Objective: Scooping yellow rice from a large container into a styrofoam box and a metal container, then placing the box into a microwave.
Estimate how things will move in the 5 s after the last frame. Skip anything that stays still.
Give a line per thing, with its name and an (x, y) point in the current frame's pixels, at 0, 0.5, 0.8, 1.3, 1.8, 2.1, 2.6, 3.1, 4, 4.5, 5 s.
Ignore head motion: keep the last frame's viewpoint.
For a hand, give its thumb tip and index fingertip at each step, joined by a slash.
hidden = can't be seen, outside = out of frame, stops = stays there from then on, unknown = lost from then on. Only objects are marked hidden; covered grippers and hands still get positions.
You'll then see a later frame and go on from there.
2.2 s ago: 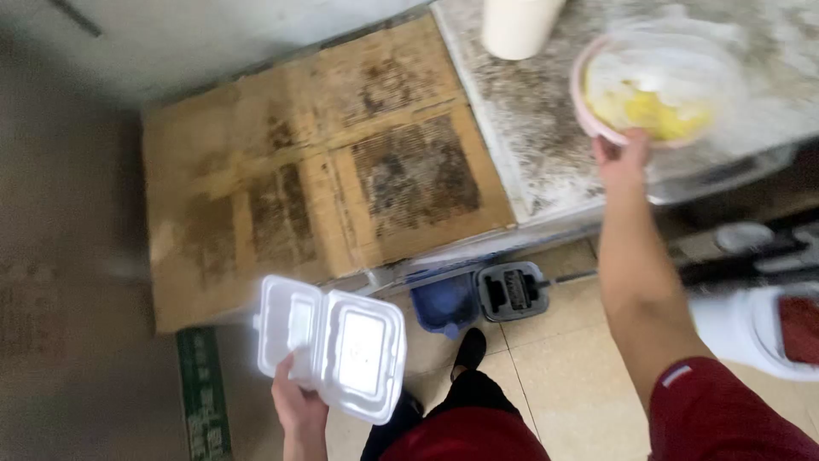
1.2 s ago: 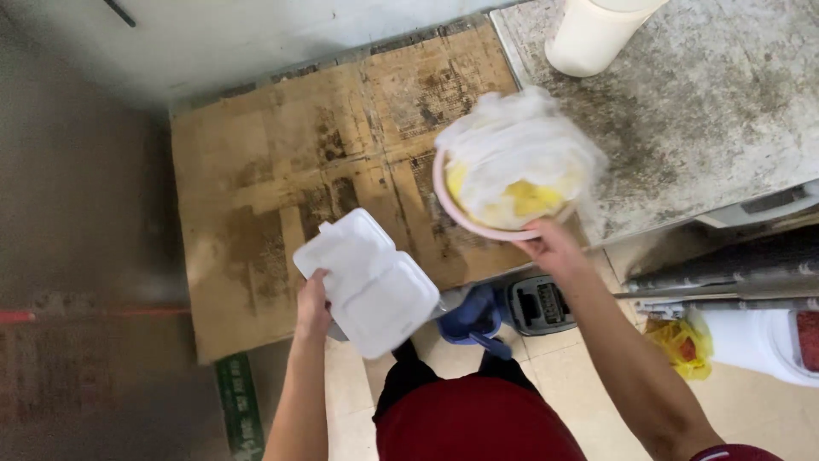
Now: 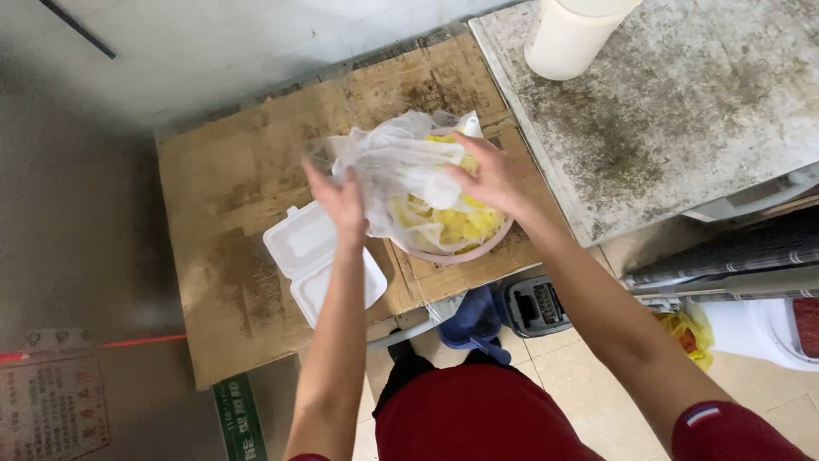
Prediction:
white styrofoam clamshell box: (322, 264) (322, 264) (322, 264) (322, 264) (322, 264) (322, 264) (322, 264) (322, 264) (314, 263) (456, 343) (444, 320)
white mesh cloth: (407, 173) (513, 174) (468, 190) (460, 197) (467, 196) (463, 207) (459, 193) stops
white plastic rice paddle: hidden (450, 160) (450, 160) (449, 172) (533, 203) (569, 218) (535, 201) (513, 198) (500, 176) (477, 349) (482, 252)
left hand: (348, 167)/(303, 160) (453, 182)/(434, 152) (482, 239)/(486, 221) (435, 210)/(432, 203) (491, 268)/(490, 256) (460, 307)/(457, 299) (353, 223)/(340, 214) (383, 200)/(373, 194) (275, 246)/(265, 229) (362, 267)/(374, 265) (366, 241)/(387, 242)
right hand: (451, 164)/(455, 132) (633, 170)/(612, 162) (581, 151)/(588, 129) (490, 152)/(479, 146) (530, 225)/(533, 228) (576, 244)/(569, 241) (560, 217)/(562, 212) (525, 213)/(526, 215) (530, 195)/(520, 205) (534, 266)/(518, 265) (530, 260)/(513, 247)

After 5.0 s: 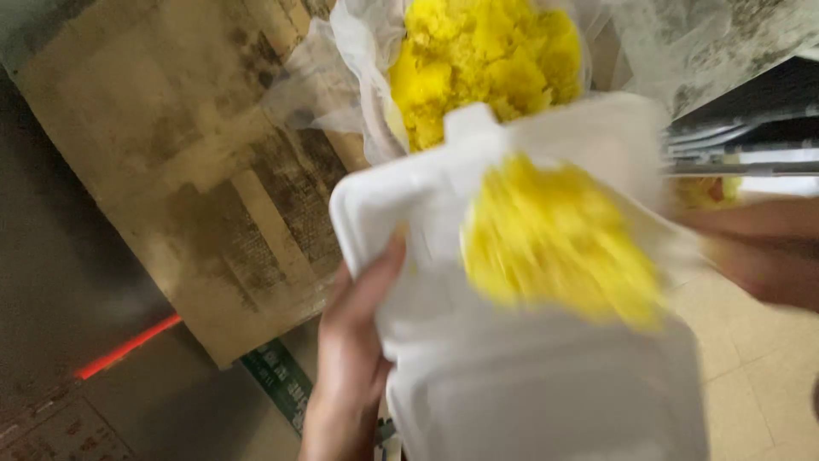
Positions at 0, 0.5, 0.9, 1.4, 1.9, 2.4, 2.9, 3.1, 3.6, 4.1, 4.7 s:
white styrofoam clamshell box: (525, 333) (370, 260) (370, 264) (368, 245) (361, 242) (362, 239) (381, 241) (389, 242) (367, 227) (361, 158) (364, 149)
white plastic rice paddle: (589, 243) (552, 79) (517, 74) (506, 88) (492, 117) (521, 150) (509, 114) (525, 133) (523, 81) (461, 56) hidden
left hand: (393, 249)/(416, 220) (282, 226)/(305, 208) (289, 234)/(308, 214) (289, 217)/(304, 195) (280, 213)/(300, 193) (283, 208)/(308, 191) (302, 207)/(327, 189) (312, 207)/(334, 189) (297, 199)/(315, 183) (337, 107)/(354, 84) (347, 116)/(358, 90)
right hand: (648, 225)/(609, 197) (602, 111)/(585, 113) (547, 108)/(541, 99) (538, 140)/(529, 96) (530, 147)/(513, 114) (558, 191)/(551, 154) (543, 142)/(535, 118) (559, 174)/(552, 141) (571, 105)/(569, 92) (487, 40)/(484, 44) (441, 71)/(454, 73)

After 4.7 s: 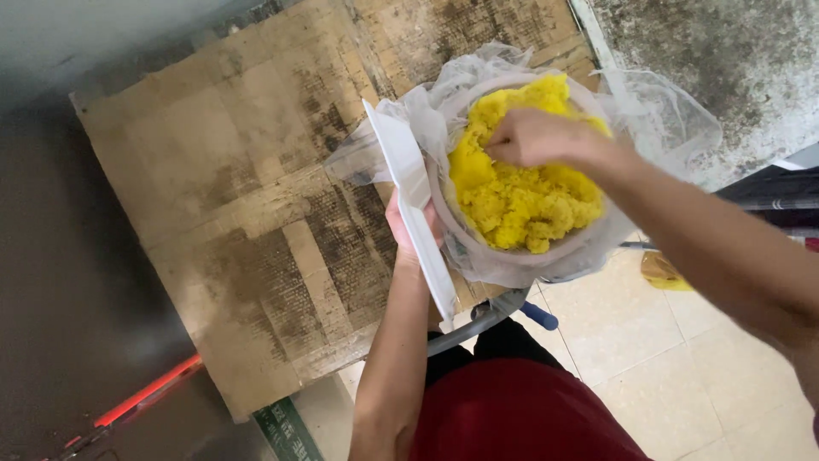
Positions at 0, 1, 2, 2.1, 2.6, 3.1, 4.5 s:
white styrofoam clamshell box: (412, 211) (395, 224) (474, 296) (489, 277) (402, 268) (409, 249) (554, 263)
left hand: (401, 182)/(414, 160) (409, 214)/(400, 181) (418, 235)/(437, 217) (423, 231)/(444, 215) (406, 233)/(424, 210) (411, 228)/(430, 203) (484, 226)/(464, 189)
right hand: (493, 154)/(501, 156) (490, 153)/(494, 156) (513, 150)/(519, 151) (505, 153)/(508, 150) (491, 165)/(484, 162) (497, 174)/(492, 170) (510, 172)/(500, 171)

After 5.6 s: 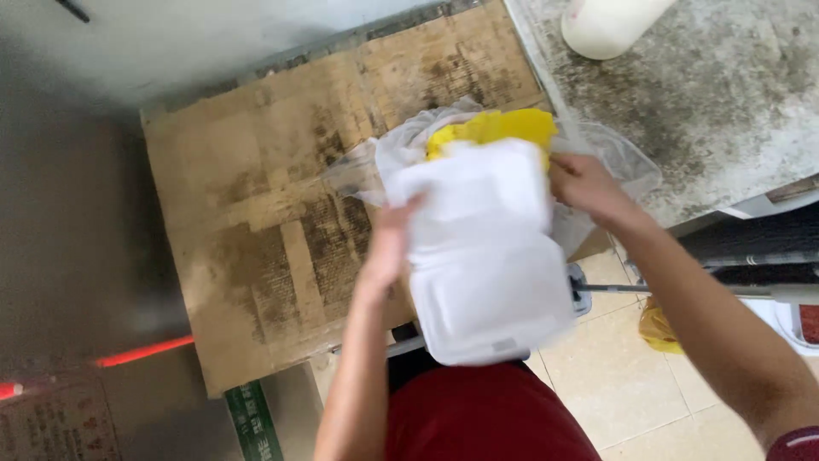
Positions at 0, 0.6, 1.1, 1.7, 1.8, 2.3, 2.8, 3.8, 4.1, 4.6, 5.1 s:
white styrofoam clamshell box: (481, 250) (478, 234) (452, 251) (397, 301) (392, 303) (381, 305) (386, 304) (386, 310) (393, 306) (388, 318) (423, 308)
white plastic rice paddle: hidden (470, 189) (466, 197) (513, 152) (503, 161) (453, 186) (443, 210) (484, 188) (527, 183) (465, 202) (449, 206)
scooped lump of yellow rice: hidden (442, 199) (424, 214) (364, 268) (361, 269) (355, 271) (359, 270) (354, 278) (364, 273) (370, 279) (419, 269)
left hand: (403, 203)/(421, 192) (401, 187)/(424, 172) (404, 212)/(402, 198) (314, 262)/(357, 247) (308, 262)/(356, 249) (311, 258)/(357, 250) (312, 260)/(353, 251) (311, 271)/(354, 258) (320, 262)/(360, 253) (328, 257)/(365, 256) (391, 232)/(415, 244)
right hand: (546, 168)/(536, 166) (490, 247)/(492, 194) (491, 238)/(493, 204) (533, 175)/(533, 164) (523, 171)/(524, 166) (495, 181)/(460, 176) (468, 205)/(464, 205) (533, 190)/(491, 179) (589, 166)/(538, 167) (492, 197)/(494, 206) (471, 203)/(480, 210)

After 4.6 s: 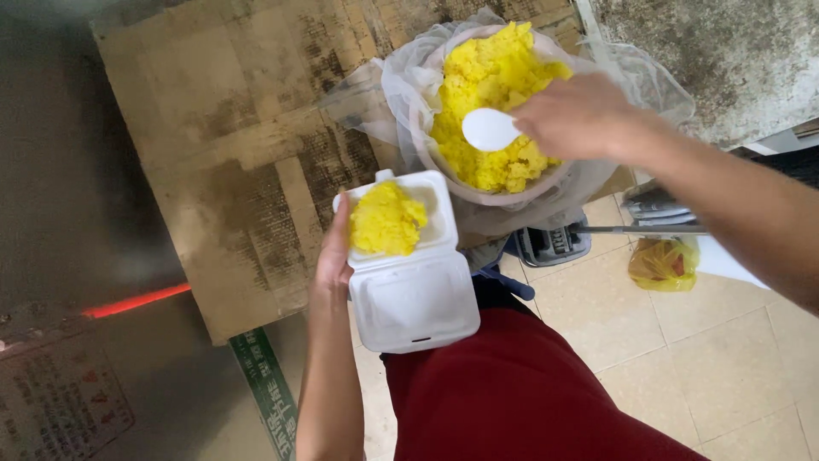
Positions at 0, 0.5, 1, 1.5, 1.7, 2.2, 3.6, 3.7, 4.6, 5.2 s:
white styrofoam clamshell box: (407, 260) (440, 249) (441, 248) (438, 256) (438, 255) (444, 254) (421, 252) (415, 252) (447, 185) (425, 208)
white plastic rice paddle: (495, 129) (473, 136) (452, 138) (480, 140) (477, 149) (460, 143) (474, 141) (473, 136) (473, 118) (440, 135)
scooped lump of yellow rice: (386, 219) (436, 208) (437, 205) (441, 217) (439, 214) (443, 209) (434, 215) (421, 207) (406, 161) (377, 186)
left hand: (340, 194)/(378, 194) (406, 167)/(429, 181) (407, 167)/(438, 181) (415, 176)/(424, 186) (413, 172)/(435, 185) (415, 169)/(440, 181) (424, 170)/(424, 135) (398, 164)/(404, 164) (390, 164)/(383, 144) (359, 188)/(354, 167)
right hand: (528, 122)/(527, 135) (499, 132)/(508, 141) (478, 161)/(482, 163) (498, 137)/(504, 132) (487, 139)/(506, 140) (471, 160)/(480, 165) (492, 153)/(495, 169) (493, 149)/(485, 158) (492, 170)/(488, 115) (467, 181)/(453, 126)

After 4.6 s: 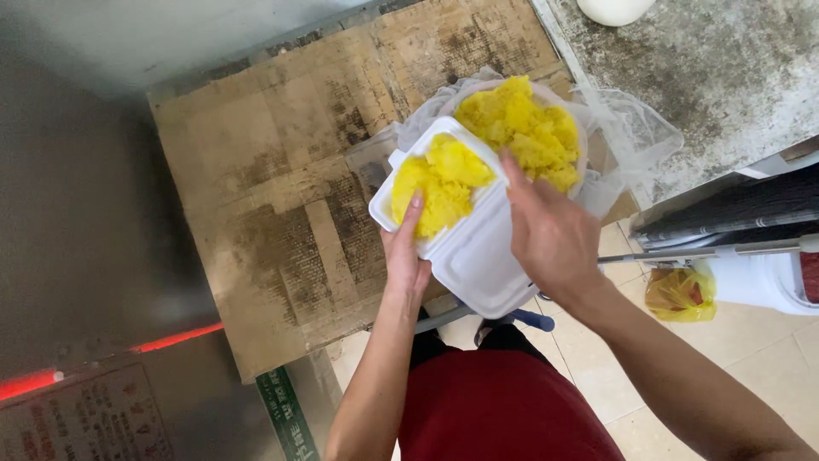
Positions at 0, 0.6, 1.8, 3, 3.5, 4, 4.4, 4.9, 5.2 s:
white styrofoam clamshell box: (468, 218) (449, 240) (447, 271) (447, 269) (448, 255) (455, 231) (424, 250) (415, 294) outside
white plastic rice paddle: (493, 156) (462, 173) (506, 173) (478, 188) (496, 168) (428, 203) (478, 160) (505, 206) (505, 206)
scooped lump of yellow rice: (430, 199) (404, 222) (419, 246) (415, 242) (413, 226) (413, 218) (372, 236) (400, 315) outside
left hand: (417, 201)/(408, 184) (389, 224)/(382, 206) (403, 237)/(412, 226) (405, 236)/(410, 229) (400, 220)/(405, 211) (371, 203)/(404, 192) (315, 248)/(351, 217) (350, 381)/(361, 317) outside
right hand: (512, 200)/(506, 153) (490, 211)/(474, 164) (533, 172)/(533, 177) (492, 194)/(497, 199) (511, 181)/(504, 191) (473, 242)/(440, 202) (506, 183)/(493, 152) (474, 269)/(430, 227) outside/(330, 415)

